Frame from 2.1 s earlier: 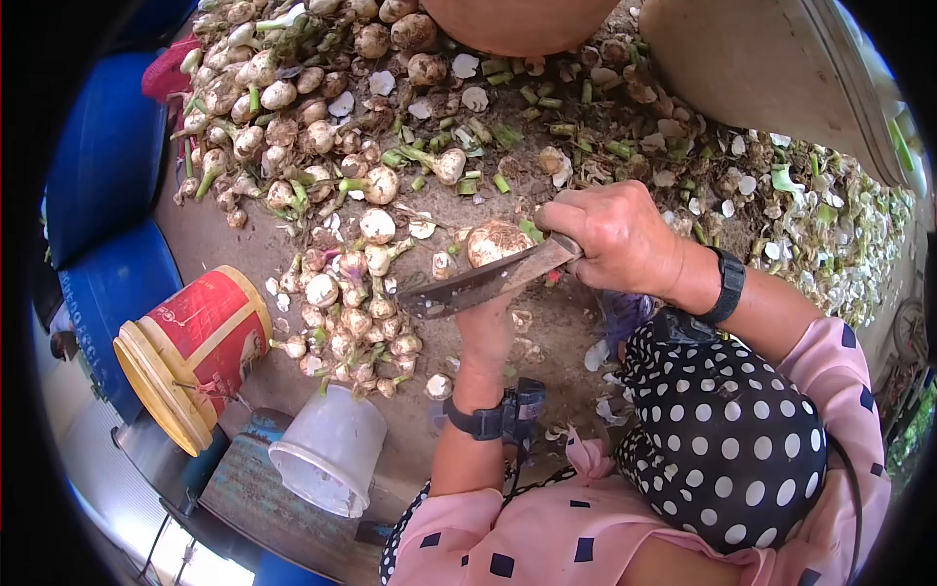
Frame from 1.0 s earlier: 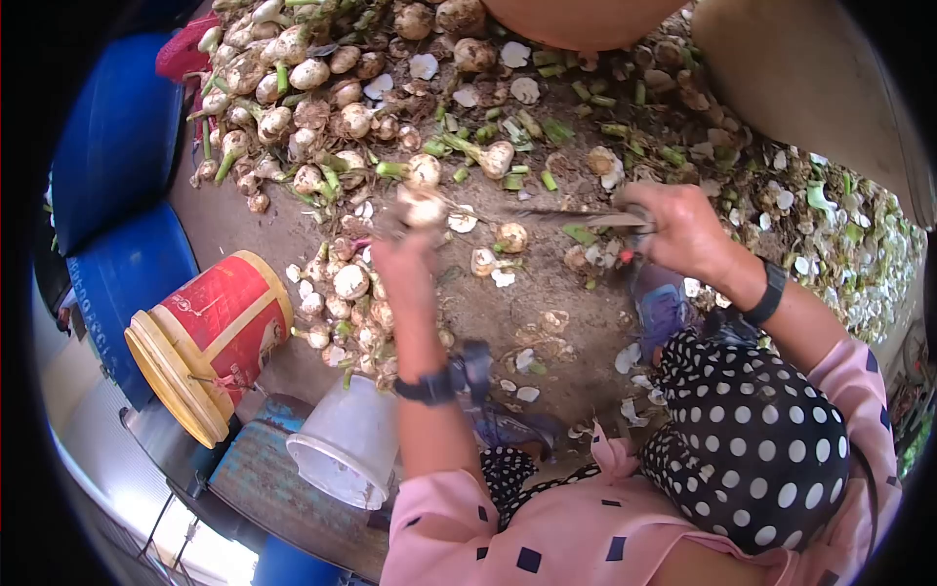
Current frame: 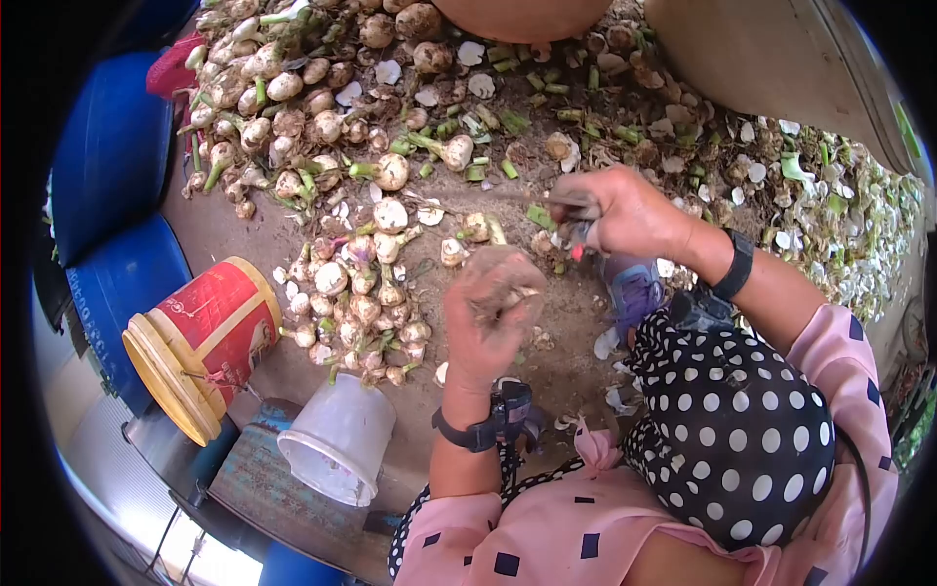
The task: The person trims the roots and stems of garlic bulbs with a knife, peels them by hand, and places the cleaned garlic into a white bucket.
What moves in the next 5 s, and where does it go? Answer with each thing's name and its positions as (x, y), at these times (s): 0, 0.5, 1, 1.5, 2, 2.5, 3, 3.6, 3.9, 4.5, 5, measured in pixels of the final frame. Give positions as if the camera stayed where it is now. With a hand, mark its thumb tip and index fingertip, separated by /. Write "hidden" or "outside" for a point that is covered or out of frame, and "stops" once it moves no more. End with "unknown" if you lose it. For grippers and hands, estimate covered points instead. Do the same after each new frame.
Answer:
curved knife: (564, 209) (541, 188) (553, 170) (487, 256) (512, 132) (489, 274) (489, 290) (577, 158) (558, 174) (478, 263) (511, 291)
garlic bulb: (288, 183) (288, 183) (312, 231) (483, 269) (468, 204) (489, 230) (495, 240) (290, 341) hidden hidden hidden
garlic bulb: hidden hidden hidden hidden hidden (353, 189) (353, 189) (353, 189) (357, 186) (470, 234) (505, 257)
left hand: (537, 304)/(534, 280) (319, 228)/(298, 214) (269, 240)/(277, 221) (522, 262)/(502, 242) (508, 221)/(442, 178) (509, 280)/(519, 256) (508, 288)/(512, 263) (300, 322)/(304, 291) (362, 187)/(335, 201) (467, 261)/(458, 242) (505, 316)/(511, 292)
right hand: (582, 235)/(556, 210) (593, 221)/(580, 206) (586, 215)/(585, 200) (573, 239)/(551, 218) (561, 229)/(540, 194) (579, 232)/(565, 214) (573, 224)/(562, 206) (604, 182)/(592, 154) (611, 194)/(595, 169) (562, 233)/(547, 216) (575, 236)/(575, 220)

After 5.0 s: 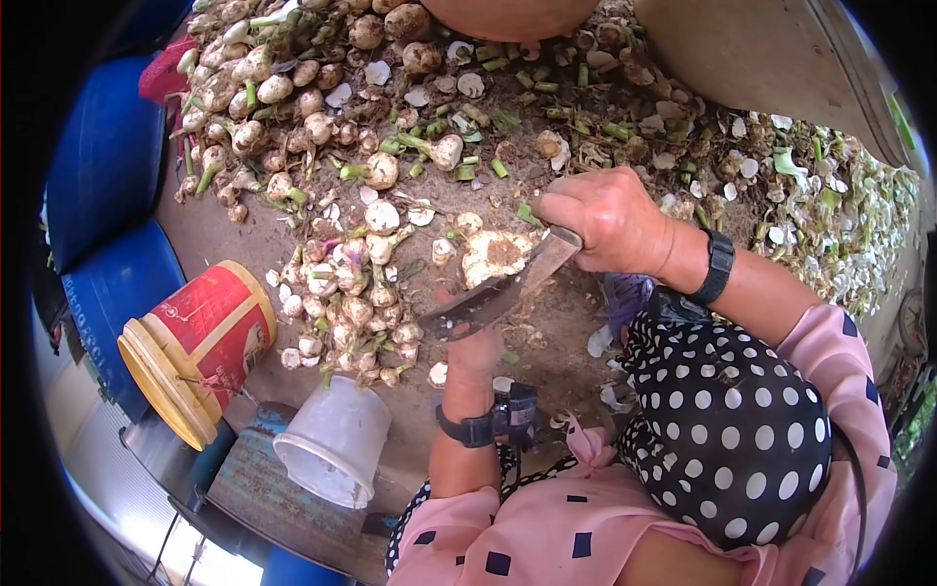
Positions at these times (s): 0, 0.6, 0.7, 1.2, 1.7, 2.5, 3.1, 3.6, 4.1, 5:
curved knife: (501, 290) (553, 111) (569, 94) (552, 166) (574, 177) (439, 294) (532, 128) (499, 226) (521, 176) (492, 197)
garlic bulb: (495, 256) (541, 242) (524, 227) (359, 276) hidden hidden hidden hidden hidden hidden
garlic bulb: hidden hidden hidden hidden (272, 162) (450, 256) (511, 289) (449, 277) hidden hidden
left hand: (496, 315)/(502, 291) (497, 245)/(477, 188) (482, 238)/(437, 199) (398, 268)/(370, 239) (285, 189)/(269, 179) (453, 301)/(435, 262) (503, 306)/(503, 238) (467, 266)/(467, 251) (313, 258)/(280, 248) (300, 272)/(278, 238)
right hand: (564, 234)/(564, 218) (566, 200)/(541, 186) (550, 205)/(532, 186) (580, 204)/(560, 168) (589, 209)/(584, 190) (527, 253)/(510, 237) (550, 209)/(540, 197) (513, 256)/(482, 226) (558, 199)/(529, 170) (563, 206)/(545, 186)

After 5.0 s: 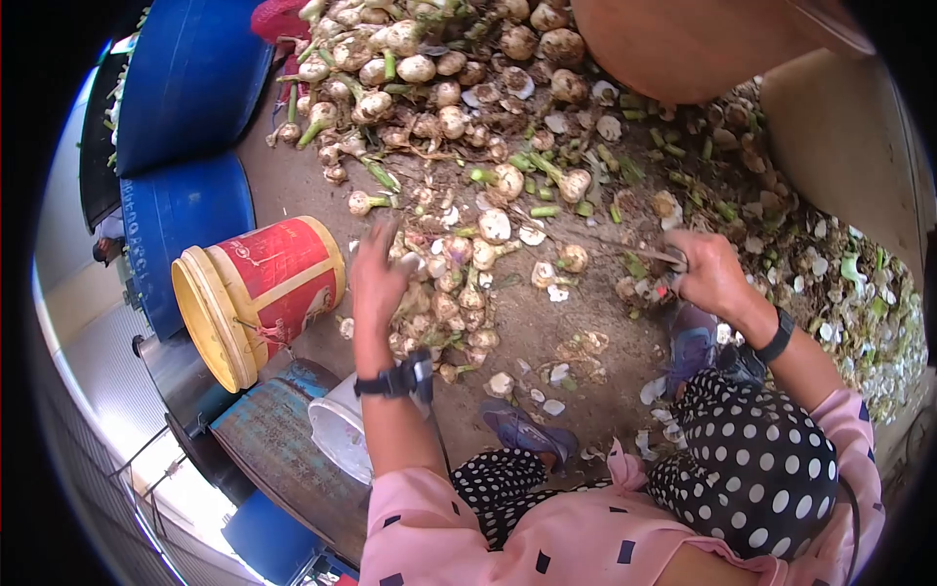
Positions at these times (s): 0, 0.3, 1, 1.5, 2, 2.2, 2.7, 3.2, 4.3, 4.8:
curved knife: (622, 248) (638, 237) (635, 198) (610, 300) (692, 235) (683, 209) (653, 195) (671, 266) (675, 220) (676, 226)
garlic bulb: hidden hidden (610, 268) (607, 269) (424, 316) hidden hidden hidden hidden hidden
garlic bulb: (568, 88) (568, 88) (568, 88) (568, 88) (568, 88) (568, 88) (598, 153) (620, 297) hidden hidden
left hand: (410, 258)/(395, 219) (457, 142)/(458, 115) (627, 279)/(621, 234) (599, 294)/(607, 279) (464, 314)/(439, 292) (443, 224)/(408, 197) (593, 178)/(586, 152) (614, 323)/(608, 278) (561, 208)/(568, 174) (462, 118)/(446, 80)
right hand: (678, 273)/(670, 252) (692, 264)/(681, 238) (660, 288)/(648, 254) (682, 290)/(686, 276) (710, 259)/(704, 225) (711, 254)/(705, 217) (704, 231)/(698, 204) (701, 257)/(702, 239) (697, 261)/(689, 240) (695, 259)/(698, 243)

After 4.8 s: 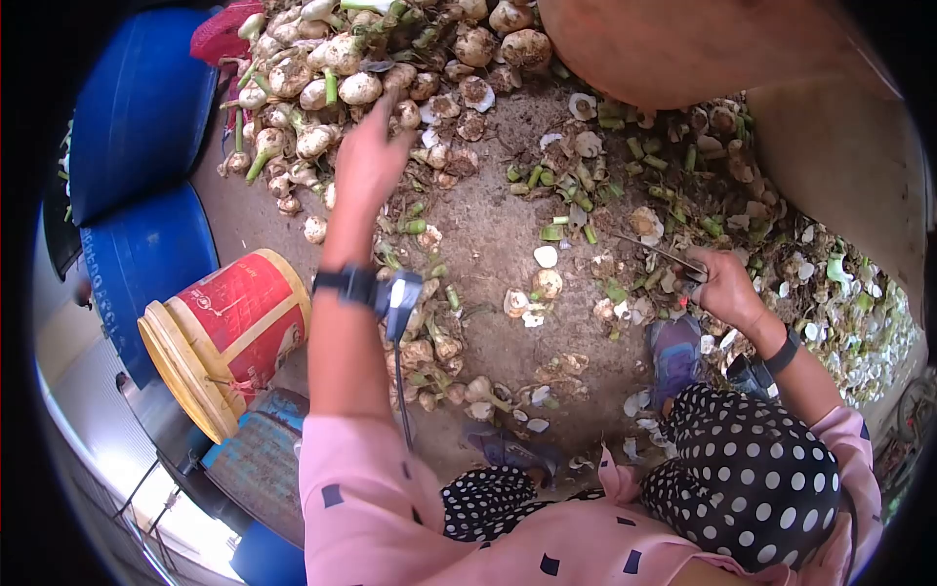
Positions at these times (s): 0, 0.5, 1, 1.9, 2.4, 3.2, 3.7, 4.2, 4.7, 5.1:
curved knife: (659, 252) (602, 290) (574, 374) (630, 280) (617, 274) (647, 272) (646, 272) (656, 262) (608, 288) (594, 348)
garlic bulb: (406, 114) (483, 251) (575, 329) hidden hidden hidden hidden hidden hidden hidden
small garlic with thin stem: hidden hidden (511, 308) (460, 262) (383, 299) hidden hidden hidden hidden hidden
garlic bulb: hidden hidden hidden (393, 160) (393, 160) (393, 160) (393, 160) (393, 160) (536, 247) (585, 328)
left hand: (413, 146)/(393, 102) (494, 281)/(469, 241) (584, 375)/(580, 340) (475, 281)/(452, 266) (388, 311)/(367, 276) (352, 203)/(346, 178) (590, 344)/(574, 314) (393, 209)/(362, 186) (531, 265)/(516, 236) (576, 355)/(574, 322)
right hand: (680, 288)/(683, 269) (662, 308)/(647, 279) (652, 343)/(645, 332) (668, 319)/(658, 302) (656, 313)/(649, 292) (680, 311)/(668, 288) (647, 299)/(640, 262) (681, 304)/(682, 284) (674, 301)/(661, 276) (672, 320)/(663, 305)

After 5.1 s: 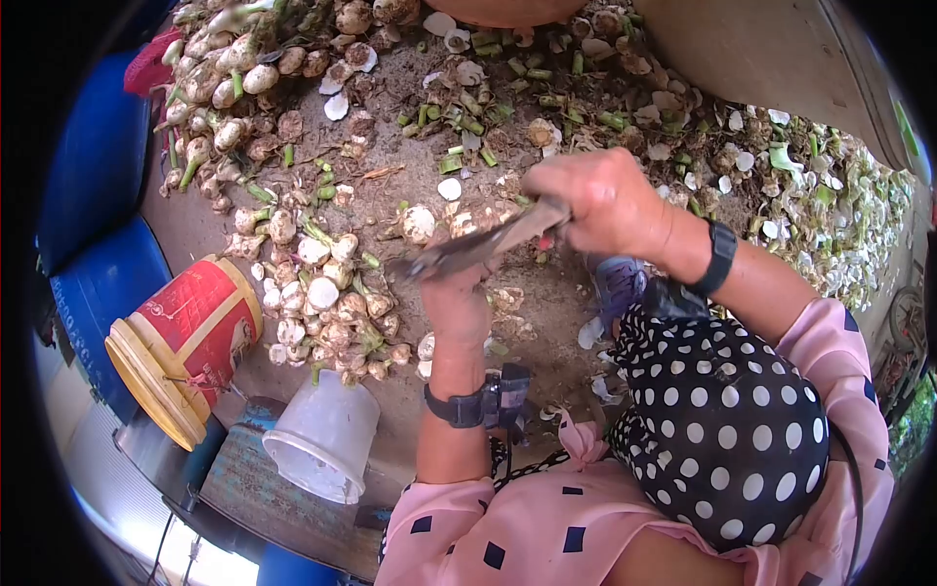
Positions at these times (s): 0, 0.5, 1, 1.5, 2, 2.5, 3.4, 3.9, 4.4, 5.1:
curved knife: (480, 245) (528, 88) (564, 155) (566, 141) (588, 155) (495, 149) (542, 206) (574, 153) (558, 150) (553, 165)
garlic bulb: (471, 230) (506, 199) (336, 249) hidden hidden hidden hidden hidden hidden hidden
large garlic bulb: (395, 7) (395, 7) (395, 7) (408, 17) (485, 238) (471, 201) (476, 244) hidden hidden hidden
garlic bulb: (353, 18) (353, 18) (353, 18) (353, 18) (353, 18) (353, 18) (353, 18) (353, 18) (353, 47) (420, 182)
left hand: (472, 263)/(462, 229) (485, 211)/(451, 173) (359, 244)/(332, 225) (434, 31)/(404, 13) (487, 225)/(480, 180) (523, 245)/(461, 168) (467, 292)/(461, 243) (292, 160)/(277, 117) (386, 76)/(393, 37) (433, 212)/(398, 173)
right hand: (566, 201)/(544, 183) (531, 204)/(516, 168) (583, 175)/(570, 152) (607, 172)/(592, 147) (600, 164)/(594, 144) (549, 202)/(529, 181) (575, 188)/(581, 162) (602, 169)/(583, 141) (603, 176)/(586, 149) (579, 195)/(564, 163)

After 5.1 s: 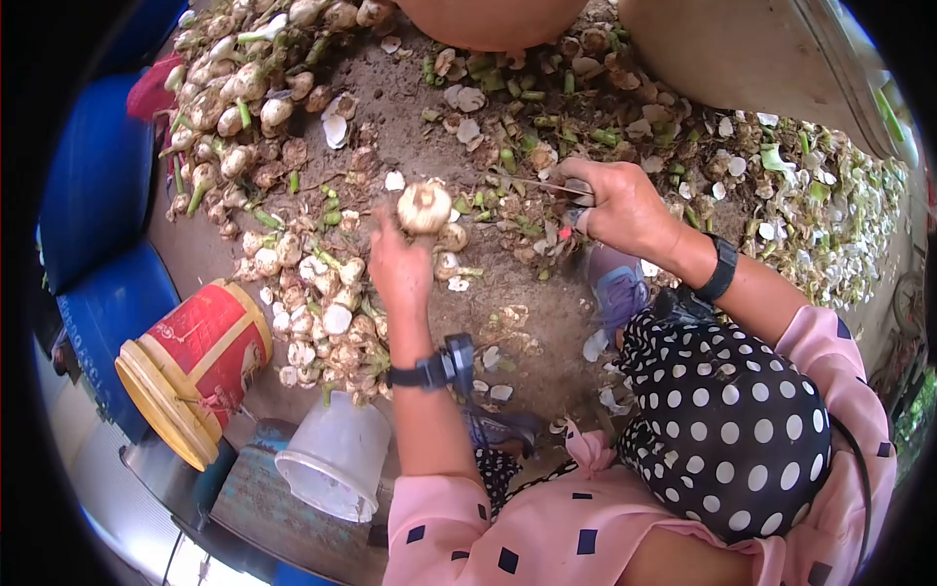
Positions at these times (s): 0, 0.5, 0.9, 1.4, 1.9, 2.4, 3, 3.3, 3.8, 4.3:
curved knife: (549, 186) (558, 182) (500, 261) (566, 110) (489, 195) (511, 177) (522, 134) (555, 209) (482, 259) (568, 168)
garlic bulb: (423, 207) (459, 174) (503, 230) (541, 218) (471, 296) hidden hidden hidden hidden hidden
garlic bulb: hidden (368, 254) (368, 254) (368, 254) (368, 254) (368, 254) (462, 253) (473, 220) (491, 228) (310, 250)
left hand: (437, 235)/(402, 198) (462, 206)/(435, 173) (525, 269)/(501, 232) (506, 242)/(482, 197) (507, 286)/(491, 268) (367, 260)/(344, 241) (499, 251)/(487, 235) (500, 236)/(471, 195) (496, 263)/(505, 260) (314, 271)/(293, 240)
right hand: (575, 213)/(559, 183) (588, 207)/(570, 174) (576, 230)/(572, 211) (569, 192)/(541, 175) (532, 253)/(523, 227) (558, 214)/(549, 199) (546, 216)/(535, 190) (542, 237)/(535, 215) (562, 223)/(552, 209) (579, 191)/(565, 163)

